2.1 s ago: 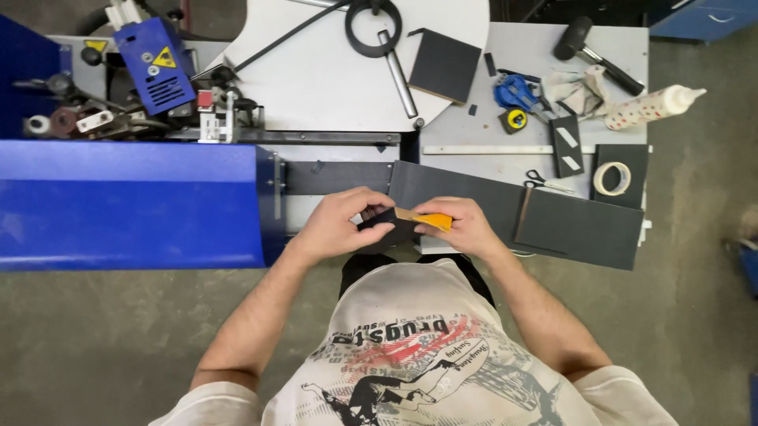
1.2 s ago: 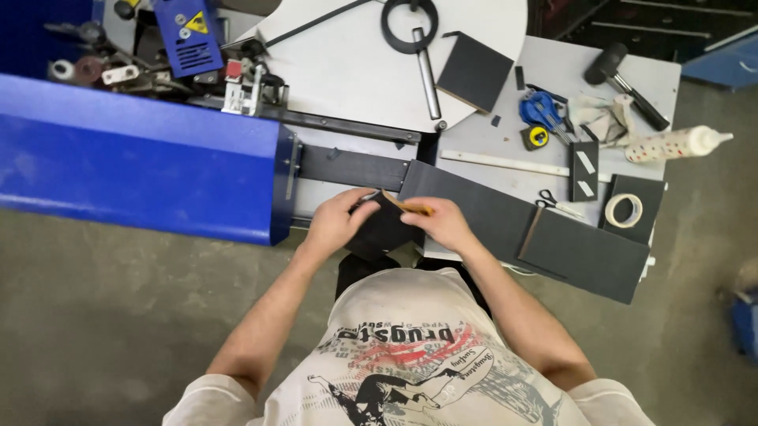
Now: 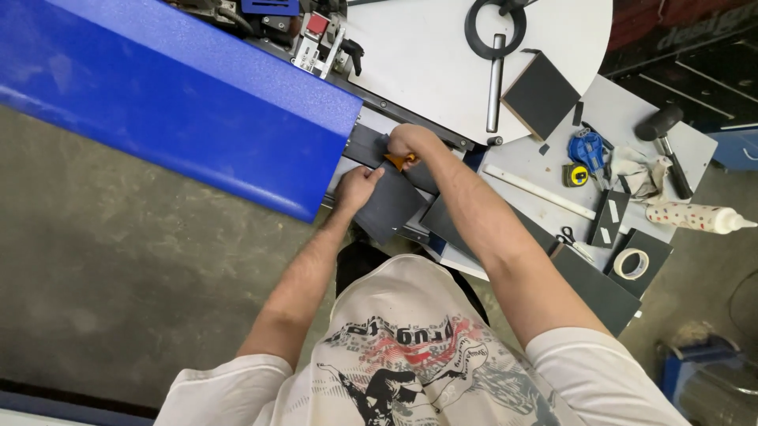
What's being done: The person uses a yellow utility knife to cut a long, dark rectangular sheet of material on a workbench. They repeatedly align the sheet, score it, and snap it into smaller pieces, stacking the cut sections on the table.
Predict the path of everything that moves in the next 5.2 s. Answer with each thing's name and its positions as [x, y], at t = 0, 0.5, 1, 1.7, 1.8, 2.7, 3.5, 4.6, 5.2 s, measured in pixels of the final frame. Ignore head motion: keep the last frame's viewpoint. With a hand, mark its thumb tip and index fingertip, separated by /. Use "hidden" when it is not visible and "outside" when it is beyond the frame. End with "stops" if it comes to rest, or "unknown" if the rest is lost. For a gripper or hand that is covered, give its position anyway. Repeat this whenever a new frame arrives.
yellow scraper knife: [400, 160] [469, 194] [519, 253] [578, 300] [577, 302] [575, 303] [576, 300] [602, 325] [593, 339]
dark square panel with white mark: [388, 204] [421, 218] [473, 238] [537, 275] [537, 276] [536, 275] [539, 271] [570, 292] [563, 303]
small dark edge-band scrap: [544, 149] [544, 149] [544, 149] [544, 149] [544, 149] [544, 149] [544, 149] [589, 114] hidden
left hand: [382, 171]/[372, 182] [428, 178]/[415, 184] [388, 141]/[381, 131] [435, 148]/[432, 150] [434, 147]/[432, 147] [431, 138]/[428, 141] [452, 149]/[441, 146] [590, 128]/[592, 127] [566, 99]/[573, 95]
right hand: [395, 158]/[405, 159] [449, 210]/[458, 202] [504, 249]/[506, 248] [563, 295]/[567, 294] [564, 296]/[567, 295] [561, 297]/[565, 295] [563, 293]/[567, 291] [592, 318]/[592, 320] [586, 331]/[586, 342]

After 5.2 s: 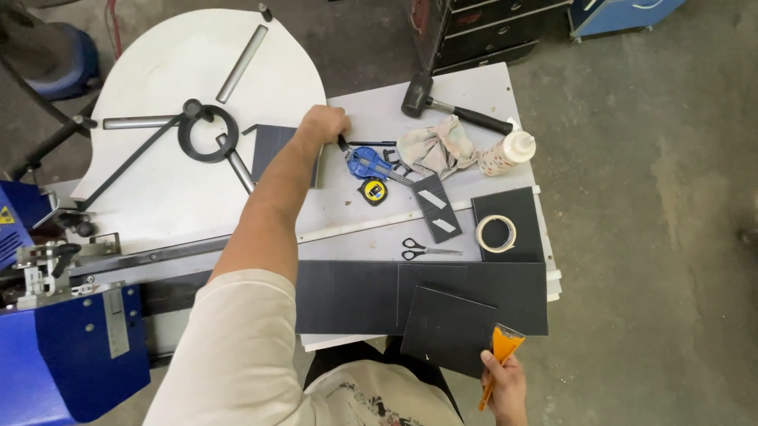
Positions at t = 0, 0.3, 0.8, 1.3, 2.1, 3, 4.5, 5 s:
yellow scraper knife: [500, 355] [503, 341] [452, 353] outside outside [478, 301] [449, 338] [291, 302]
dark square panel with white mark: [449, 330] [449, 326] [392, 363] outside outside [431, 305] [412, 305] [412, 305]
dark square panel with edge banding: [282, 156] [282, 156] [282, 156] [282, 156] [282, 156] [282, 156] [277, 159] [237, 304]
short black edge-band strip: [342, 140] [334, 134] [245, 402] hidden hidden hidden hidden hidden
left hand: [334, 139]/[339, 132] [325, 143]/[327, 138] [248, 392]/[250, 389] [309, 388]/[306, 386] outside [407, 289]/[393, 265] [314, 168]/[257, 131] [224, 341]/[233, 304]
right hand: [486, 350]/[496, 362] [488, 340]/[499, 348] [438, 359]/[449, 360] outside outside [466, 300]/[472, 297] [434, 328]/[430, 328] [267, 302]/[265, 286]

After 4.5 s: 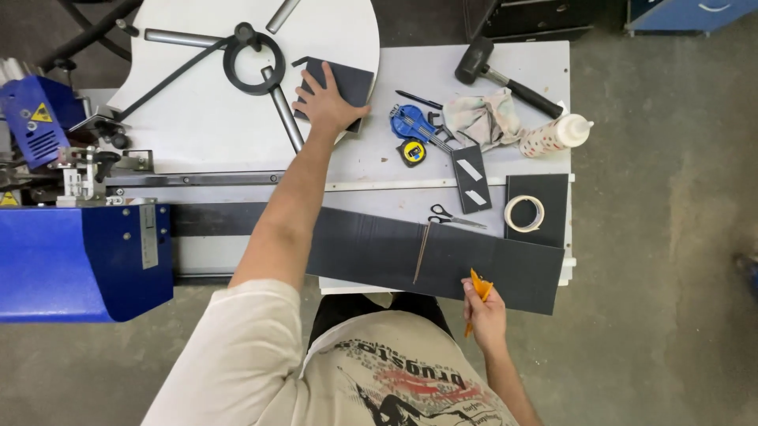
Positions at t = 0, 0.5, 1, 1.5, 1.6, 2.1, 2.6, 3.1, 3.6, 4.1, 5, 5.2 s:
yellow scraper knife: [478, 292] [342, 234] [267, 248] [216, 224] [211, 223] [223, 218] [229, 214] [235, 214] [225, 216] [256, 239] [265, 242] [260, 218]
dark square panel with edge banding: [335, 95] [284, 229] [246, 262] [242, 254] [236, 256] [234, 257] [236, 253] [238, 253] [233, 253] [226, 255] [242, 246] [240, 248]
left hand: [371, 110]/[322, 61] [268, 262]/[278, 229] [216, 237]/[223, 243] [208, 230]/[219, 239] [204, 231]/[215, 240] [200, 232]/[211, 239] [204, 230]/[214, 238] [205, 229]/[215, 237] [203, 233]/[212, 239] [180, 253]/[179, 244] [224, 239]/[231, 230] [218, 230]/[227, 233]
right hand: [466, 281]/[461, 281] [320, 230]/[318, 215] [250, 252]/[261, 245] [212, 223]/[224, 223] [207, 222]/[218, 223] [215, 214]/[228, 217] [221, 212]/[237, 212] [228, 211]/[244, 212] [219, 213]/[236, 213] [244, 229]/[248, 238] [251, 255]/[258, 229] [246, 223]/[262, 219]

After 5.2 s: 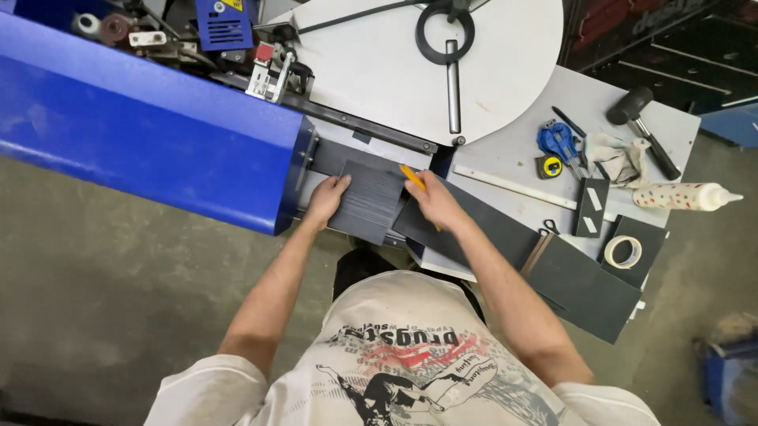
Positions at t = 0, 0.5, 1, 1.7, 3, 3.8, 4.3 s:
yellow scraper knife: [417, 183] [379, 175] [367, 170] [368, 166] [452, 223] [433, 231] [448, 258]
dark edge-band offcut: [361, 137] [361, 137] [361, 137] [361, 137] [362, 131] [400, 201] [424, 248]
left hand: [347, 179]/[347, 185] [353, 184]/[344, 198] [351, 184]/[345, 195] [350, 184]/[343, 194] [375, 137]/[352, 131] [372, 188]/[369, 189] [371, 148]/[366, 146]
right hand: [408, 183]/[412, 185] [378, 173]/[382, 180] [369, 164]/[374, 172] [368, 167]/[378, 170] [447, 230]/[458, 215] [420, 236]/[420, 232] [432, 254]/[434, 253]

